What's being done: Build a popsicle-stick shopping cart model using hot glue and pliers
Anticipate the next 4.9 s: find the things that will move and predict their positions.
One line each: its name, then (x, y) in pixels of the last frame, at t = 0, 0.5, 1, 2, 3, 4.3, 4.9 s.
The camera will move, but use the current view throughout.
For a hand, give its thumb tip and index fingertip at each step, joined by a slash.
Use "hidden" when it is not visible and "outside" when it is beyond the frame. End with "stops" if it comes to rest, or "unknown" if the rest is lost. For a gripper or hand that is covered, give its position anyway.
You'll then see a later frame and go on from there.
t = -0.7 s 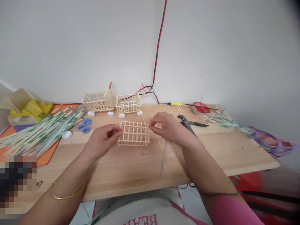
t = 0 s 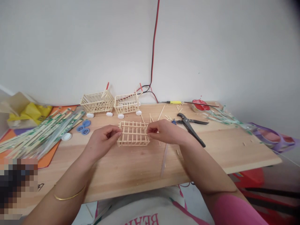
left hand: (122, 134)/(121, 134) (121, 134)/(122, 134) (121, 134)/(121, 135) (126, 139)/(132, 132) (104, 123)/(111, 124) (116, 116)/(113, 112) (121, 116)/(120, 113)
right hand: (152, 134)/(151, 138) (152, 134)/(151, 138) (152, 134)/(150, 138) (143, 134)/(141, 137) (141, 130)/(136, 127) (150, 116)/(148, 119) (149, 119)/(148, 122)

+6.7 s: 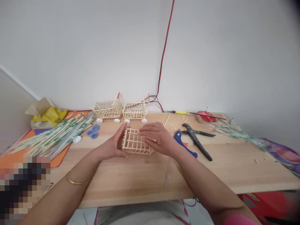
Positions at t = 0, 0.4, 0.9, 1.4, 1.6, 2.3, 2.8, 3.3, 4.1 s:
wooden stick cart basket without wheels: (138, 141) (137, 141) (137, 141) (134, 140) (133, 136) (135, 132) (138, 134) (138, 135) (136, 139)
right hand: (144, 139)/(139, 136) (142, 141)/(137, 140) (146, 136)/(141, 132) (156, 124)/(153, 120) (157, 148)/(149, 119) (148, 151)/(140, 119) (148, 146)/(140, 125) (150, 141)/(139, 127) (144, 138)/(134, 131)

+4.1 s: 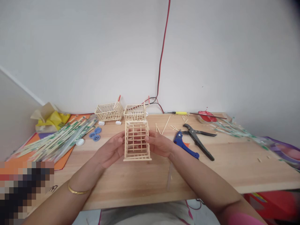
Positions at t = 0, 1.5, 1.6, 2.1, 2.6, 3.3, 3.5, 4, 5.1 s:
wooden stick cart basket without wheels: (137, 140) (137, 139) (137, 138) (134, 134) (133, 135) (135, 135) (134, 136) (133, 138) (131, 137)
left hand: (125, 139)/(136, 130) (129, 144)/(137, 133) (130, 143)/(137, 134) (126, 137)/(133, 135) (126, 134)/(133, 134) (126, 134)/(131, 135) (127, 137)/(129, 138) (127, 139)/(124, 140) (105, 125)/(106, 137)
right hand: (145, 139)/(135, 132) (145, 136)/(137, 130) (145, 135)/(137, 130) (147, 128)/(145, 124) (143, 141)/(139, 137) (146, 136)/(144, 137) (146, 138)/(144, 139) (147, 140)/(145, 141) (187, 114)/(185, 115)

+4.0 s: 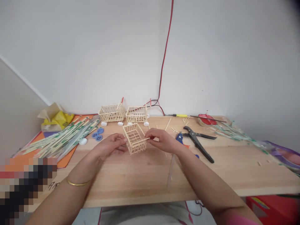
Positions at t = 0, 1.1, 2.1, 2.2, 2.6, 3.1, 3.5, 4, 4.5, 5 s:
blue hot glue gun: (180, 139) (180, 139) (180, 139) (180, 139) (180, 139) (180, 139) (180, 139) (180, 139) (180, 139) (180, 147)
short wooden stick: hidden (186, 120) (148, 140) (140, 147) (138, 148) (137, 150) (138, 148) (140, 146) (139, 151) (129, 140)
left hand: (129, 139)/(126, 141) (108, 125)/(109, 136) (134, 148)/(133, 149) (135, 149)/(133, 150) (135, 150)/(134, 150) (136, 150)/(135, 150) (136, 150)/(136, 149) (135, 149)/(137, 149) (136, 154)/(137, 155) (132, 144)/(131, 143)
right hand: (148, 140)/(146, 141) (188, 117)/(186, 118) (150, 142)/(147, 141) (143, 149)/(139, 148) (140, 150)/(136, 148) (137, 151)/(134, 150) (138, 149)/(136, 147) (140, 149)/(138, 147) (146, 160)/(138, 148) (185, 155)/(182, 146)

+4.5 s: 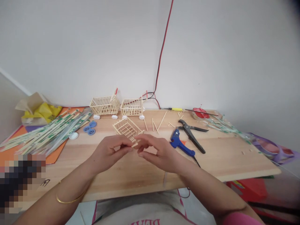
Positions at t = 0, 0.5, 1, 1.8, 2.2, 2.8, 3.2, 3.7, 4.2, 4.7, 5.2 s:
blue hot glue gun: (177, 140) (175, 140) (180, 142) (151, 152) (152, 149) (152, 150) (158, 148) (160, 142) (158, 143) (172, 135) (171, 136)
short wooden stick: (135, 145) (125, 133) (125, 134) (126, 135) (125, 136) (125, 136) (125, 136) (125, 136) (125, 136) (126, 132) (138, 145)
left hand: (132, 148)/(132, 149) (128, 138)/(127, 137) (128, 137)/(127, 137) (125, 138)/(127, 136) (125, 138)/(127, 137) (125, 138)/(127, 138) (126, 139)/(127, 138) (126, 138)/(127, 138) (126, 138)/(127, 138) (123, 136)/(127, 133) (131, 148)/(136, 146)
right hand: (142, 154)/(134, 142) (180, 147)/(177, 139) (171, 148)/(168, 148) (145, 157)/(152, 159) (146, 155)/(150, 155) (146, 154)/(150, 154) (151, 153)/(154, 153) (153, 147)/(157, 149) (152, 148)/(159, 151) (172, 142)/(175, 137) (141, 153)/(138, 147)

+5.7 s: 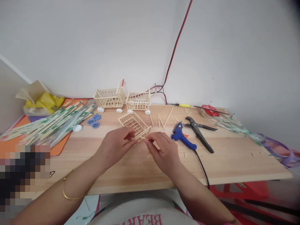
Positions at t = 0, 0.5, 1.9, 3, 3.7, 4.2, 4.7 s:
short wooden stick: (142, 139) (141, 138) (141, 137) (144, 132) stops
short wooden stick: (178, 121) (178, 121) (178, 121) hidden (158, 130) (153, 130) (152, 129)
left hand: (136, 140)/(134, 137) (136, 139)/(135, 137) (138, 140)/(141, 136) (138, 137)/(139, 139) stops
right hand: (148, 141)/(146, 141) (146, 141)/(143, 140) (142, 140)/(143, 139) unknown

